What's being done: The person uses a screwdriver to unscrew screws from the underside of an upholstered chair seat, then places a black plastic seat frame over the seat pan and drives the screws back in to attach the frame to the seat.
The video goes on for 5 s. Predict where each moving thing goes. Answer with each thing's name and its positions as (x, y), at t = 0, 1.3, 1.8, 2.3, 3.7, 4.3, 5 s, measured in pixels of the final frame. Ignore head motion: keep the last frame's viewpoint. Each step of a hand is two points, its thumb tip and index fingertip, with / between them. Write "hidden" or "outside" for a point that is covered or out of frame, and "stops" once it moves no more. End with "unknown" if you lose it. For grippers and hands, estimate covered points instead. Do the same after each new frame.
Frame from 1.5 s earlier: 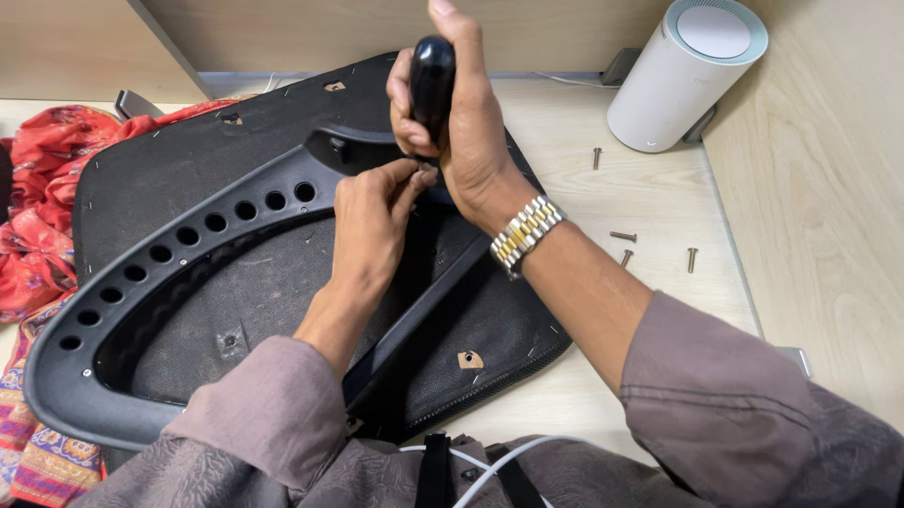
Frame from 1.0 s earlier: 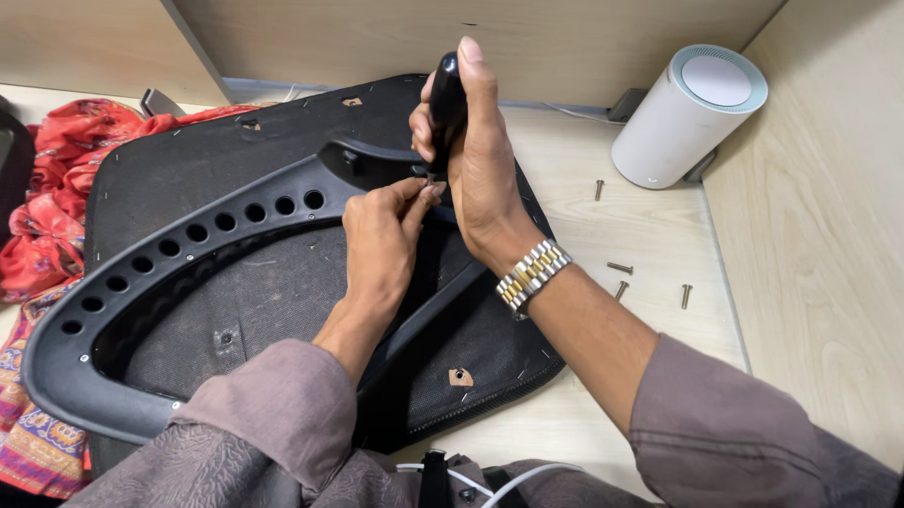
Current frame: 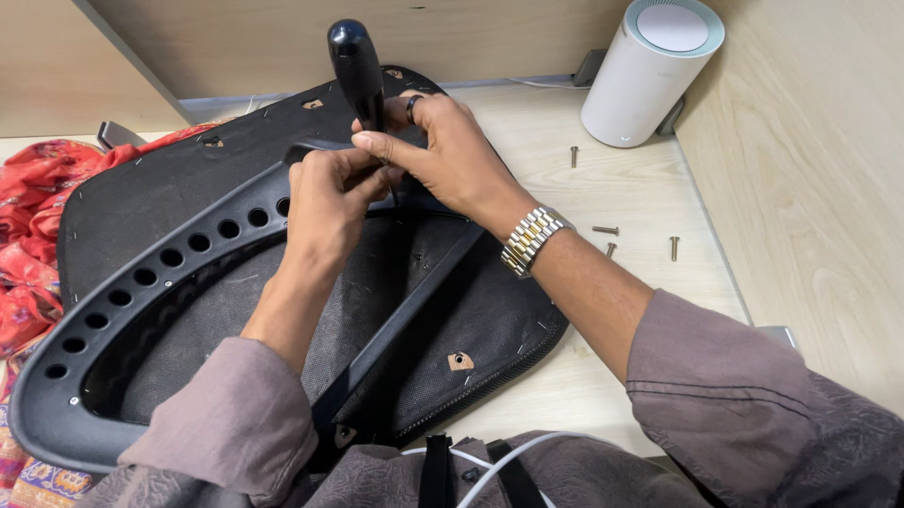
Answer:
black-handled screwdriver: (367, 99) (377, 103) (374, 97) (384, 93) (369, 91) (407, 88) (395, 99)
left hand: (398, 164)/(398, 154) (407, 174)/(393, 169) (406, 173)/(395, 166) (406, 174)/(399, 163) (408, 180)/(391, 177) (403, 194)/(397, 177) (407, 180)/(394, 171)
right hand: (358, 143)/(368, 137) (365, 140)/(375, 116) (363, 136)/(367, 117) (367, 138)/(372, 120) (358, 129)/(368, 102) (377, 121)/(399, 111) (364, 134)/(389, 122)

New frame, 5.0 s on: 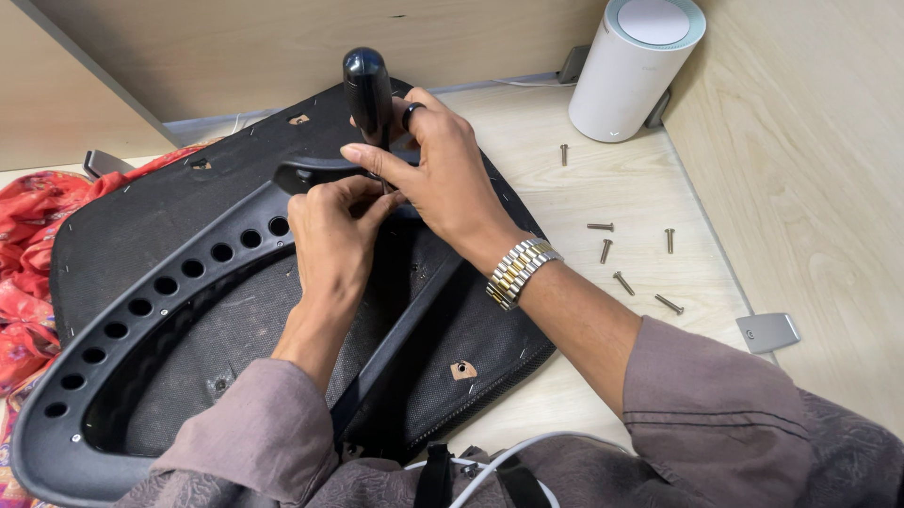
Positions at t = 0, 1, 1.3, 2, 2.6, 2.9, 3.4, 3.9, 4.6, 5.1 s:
black-handled screwdriver: (373, 116) (341, 132) (354, 114) (345, 104) (326, 105) (370, 108) (442, 105) (448, 116) (439, 118) (441, 116)
left hand: (392, 195)/(379, 187) (380, 195)/(372, 185) (386, 178)/(374, 169) (386, 186)/(373, 171) (387, 185)/(383, 170) (394, 191)/(380, 176) (356, 226)/(377, 229) (373, 227)/(385, 227) (359, 238)/(365, 231) (360, 226)/(379, 230)
right hand: (344, 155)/(370, 140) (338, 175)/(339, 150) (338, 154)/(349, 135) (342, 145)/(339, 125) (338, 147)/(334, 94) (333, 141)/(358, 137) (398, 119)/(432, 134) (405, 129)/(431, 144) (396, 131)/(420, 146) (394, 134)/(425, 149)

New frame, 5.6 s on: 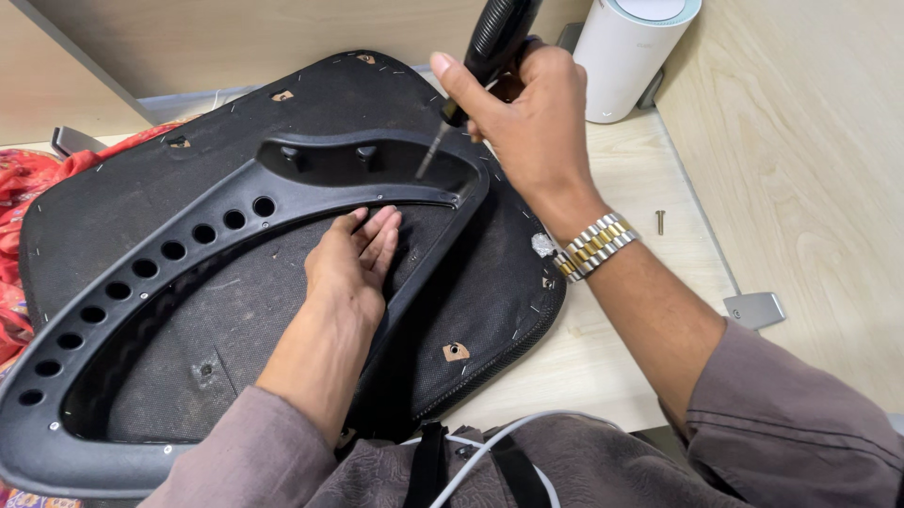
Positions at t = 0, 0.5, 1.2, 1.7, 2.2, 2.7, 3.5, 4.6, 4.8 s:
black-handled screwdriver: (483, 59) (511, 88) (516, 89) (533, 96) (533, 96) (527, 92) (490, 102) (481, 85) (481, 90)
left hand: (349, 212)/(367, 211) (422, 198)/(420, 182) (437, 192)/(455, 179) (422, 182)/(439, 168) (436, 191)/(452, 177) (459, 185)/(459, 163) (477, 170)/(469, 155) (471, 170)/(460, 157) (473, 172)/(457, 155)
right hand: (437, 64)/(465, 105) (472, 96)/(495, 125) (474, 97)/(499, 128) (490, 97)/(514, 129) (494, 92)/(515, 124) (483, 102)/(512, 139) (462, 137)/(470, 137) (448, 122)/(469, 117) (449, 123)/(482, 124)

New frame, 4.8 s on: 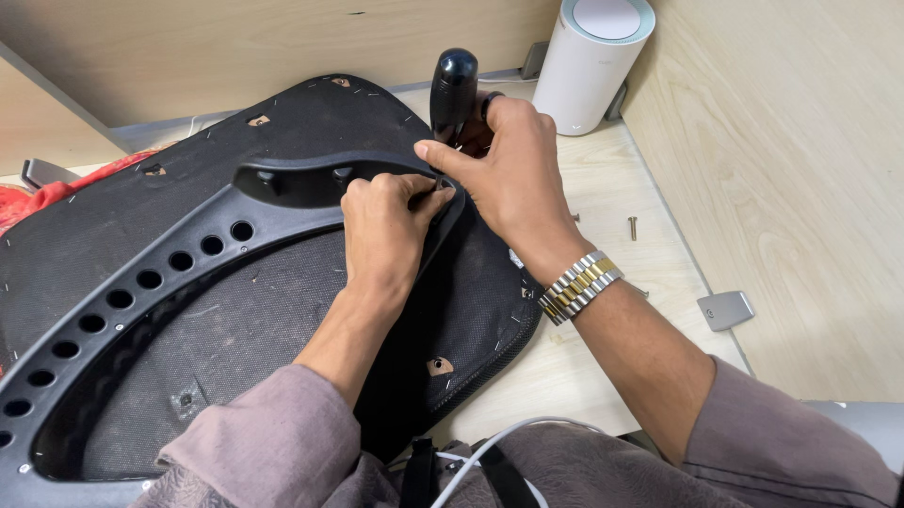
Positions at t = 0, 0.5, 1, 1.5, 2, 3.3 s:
right hand: (420, 148)/(453, 147) (427, 140)/(434, 129) (421, 160)/(428, 143) (422, 151)/(434, 140) (428, 146)/(457, 144) (408, 152)/(409, 137)

